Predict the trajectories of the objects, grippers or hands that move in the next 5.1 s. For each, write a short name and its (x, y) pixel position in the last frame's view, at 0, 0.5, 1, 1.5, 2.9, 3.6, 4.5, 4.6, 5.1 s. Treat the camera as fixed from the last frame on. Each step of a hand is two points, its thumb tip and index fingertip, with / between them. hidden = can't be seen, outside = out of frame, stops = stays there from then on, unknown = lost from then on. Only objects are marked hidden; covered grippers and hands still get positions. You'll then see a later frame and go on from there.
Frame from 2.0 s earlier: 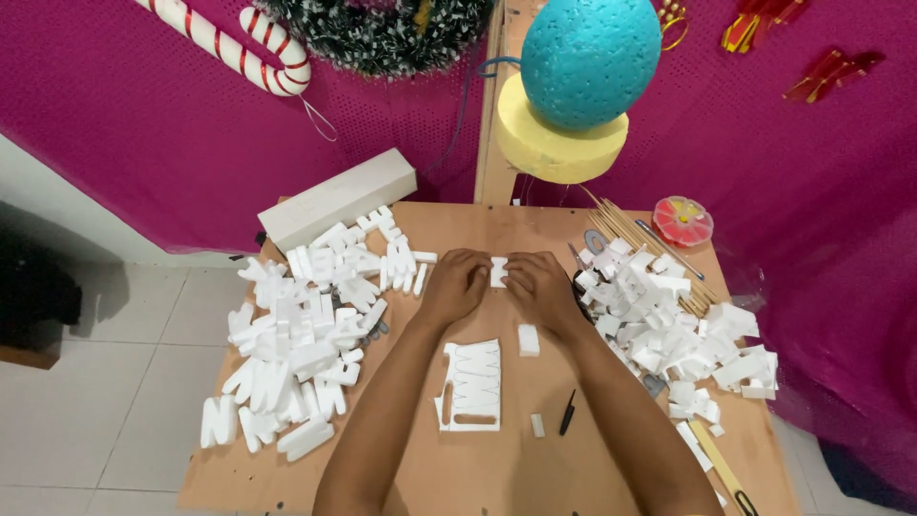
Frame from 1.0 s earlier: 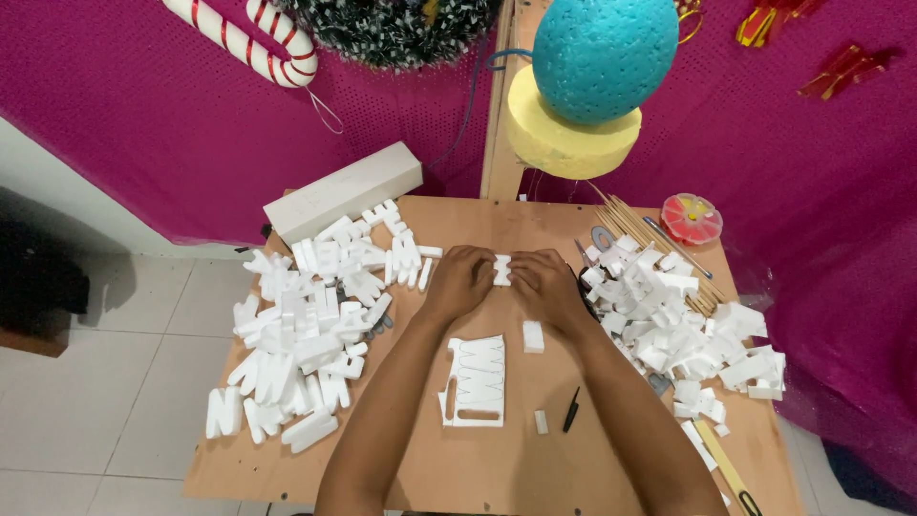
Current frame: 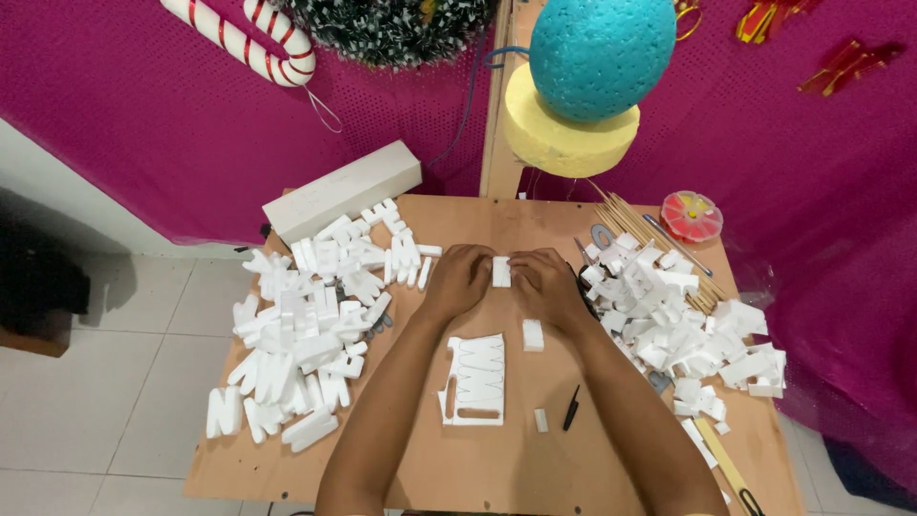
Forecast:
small white foam piece: (502, 271) (502, 273) (502, 275) (502, 278) (502, 286) (503, 288) (503, 293) stops

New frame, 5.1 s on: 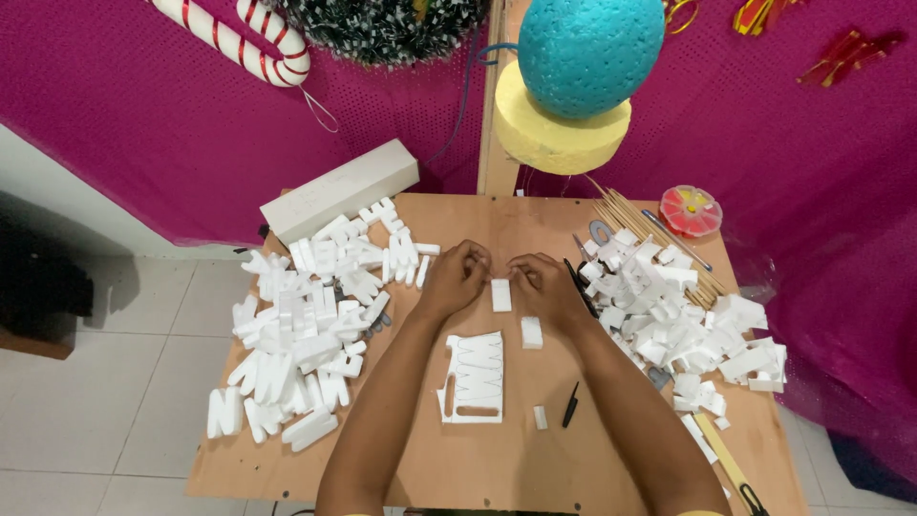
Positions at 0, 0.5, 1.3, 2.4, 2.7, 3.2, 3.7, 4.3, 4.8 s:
small white foam piece: (502, 295) (502, 298) (512, 322) (498, 310) (466, 291) (402, 292) stops
small white foam block: (532, 333) (532, 333) (532, 333) (532, 333) (532, 333) (532, 333) (533, 328) (535, 315) (531, 303)
left hand: (486, 266)/(489, 259) (483, 267)/(489, 259) (475, 263)/(480, 254) (432, 296)/(454, 309) (430, 300)/(440, 322) (460, 304)/(447, 301) (476, 357)/(476, 326) (485, 393)/(490, 338) (481, 319)/(485, 317)
right hand: (516, 271)/(505, 265) (515, 270)/(506, 266) (530, 271)/(520, 266) (492, 321)/(500, 307) (451, 304)/(454, 282) (388, 305)/(387, 291) (533, 332)/(536, 314) (530, 332)/(529, 308) (540, 320)/(537, 303)

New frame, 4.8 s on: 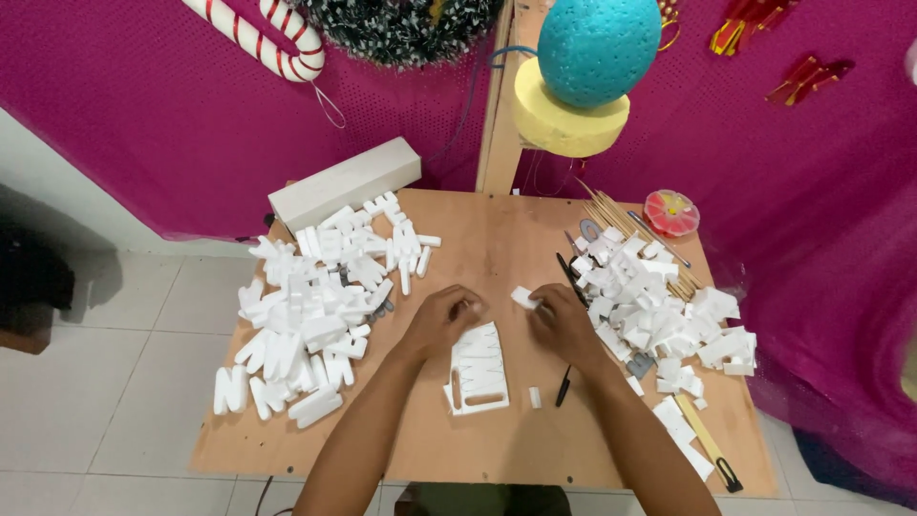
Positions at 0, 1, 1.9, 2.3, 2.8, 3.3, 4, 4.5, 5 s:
small white foam block: (524, 298) (496, 270) (488, 264) (487, 264) (485, 264) (483, 264) (483, 267) (470, 276) (497, 311)
left hand: (480, 307)/(484, 306) (465, 282)/(471, 305) (465, 280)/(472, 305) (463, 279)/(472, 299) (462, 280)/(469, 304) (463, 276)/(469, 301) (472, 286)/(478, 254) (463, 287)/(470, 268) (491, 319)/(495, 302)
right hand: (533, 312)/(531, 296) (498, 284)/(512, 257) (489, 279)/(505, 241) (486, 280)/(503, 243) (484, 278)/(502, 241) (482, 279)/(501, 241) (527, 294)/(536, 246) (536, 299)/(539, 261) (506, 324)/(517, 284)

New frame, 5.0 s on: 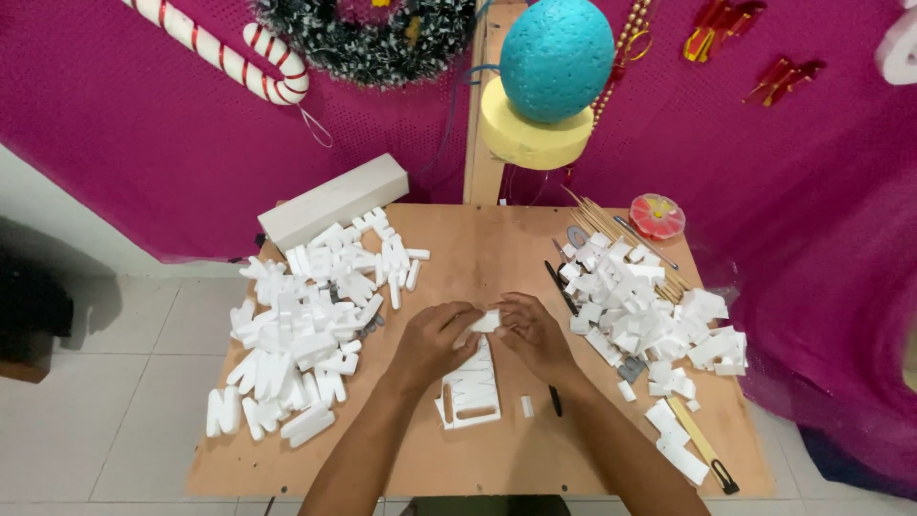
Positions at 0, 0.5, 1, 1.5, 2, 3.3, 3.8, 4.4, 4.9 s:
small white foam block: (486, 321) (609, 265) hidden hidden hidden hidden hidden hidden hidden
white foam slab with letter cutouts: (468, 383) (468, 383) (468, 383) (469, 385) (469, 372) (424, 291) (421, 254) (469, 238) (469, 237)
left hand: (478, 329)/(481, 312) (473, 329)/(472, 316) (475, 370)/(471, 335) (459, 399)/(467, 343) (459, 378)/(461, 337) (390, 287)/(383, 249) (400, 278)/(379, 247) (456, 254)/(434, 233) (465, 264)/(446, 242)
right hand: (495, 333)/(504, 293) (612, 271)/(617, 260) (630, 300)/(640, 273) (500, 352)/(492, 327) (495, 418)/(483, 324) (519, 309)/(516, 311) (525, 299)/(522, 298) (525, 297)/(528, 281) (526, 286)/(525, 270)

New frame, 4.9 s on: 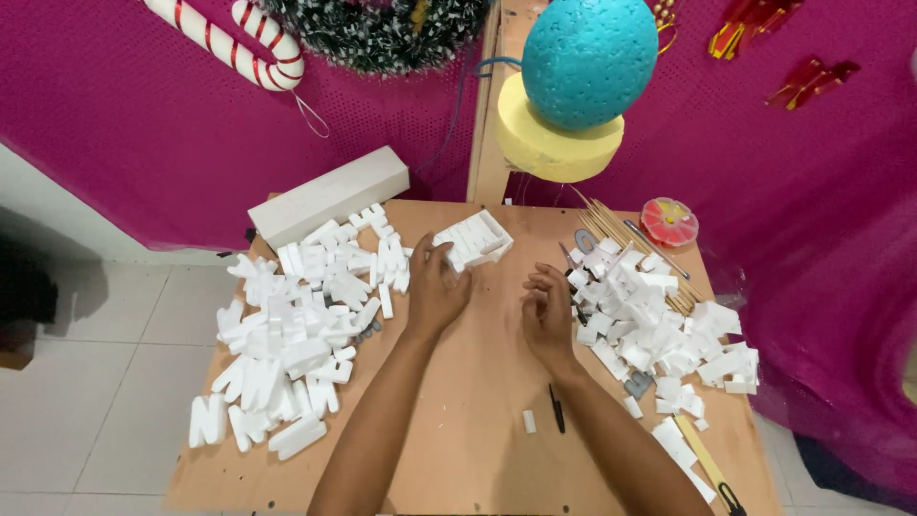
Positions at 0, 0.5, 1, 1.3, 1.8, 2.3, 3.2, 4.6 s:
white foam slab with letter cutouts: (473, 241) (480, 248) (485, 254) (488, 258) (488, 261) (486, 263) (489, 266) (490, 271)
left hand: (469, 270)/(449, 246) (470, 280)/(461, 253) (475, 284)/(461, 255) (476, 290)/(465, 256) (474, 288)/(467, 256) (468, 279)/(465, 258) stops
right hand: (532, 296)/(531, 279) (519, 266)/(508, 246) (513, 284)/(501, 262) (521, 281)/(506, 260) (515, 265)/(509, 241) (509, 268)/(502, 245) (506, 272)/(502, 251) (510, 276)/(505, 250)

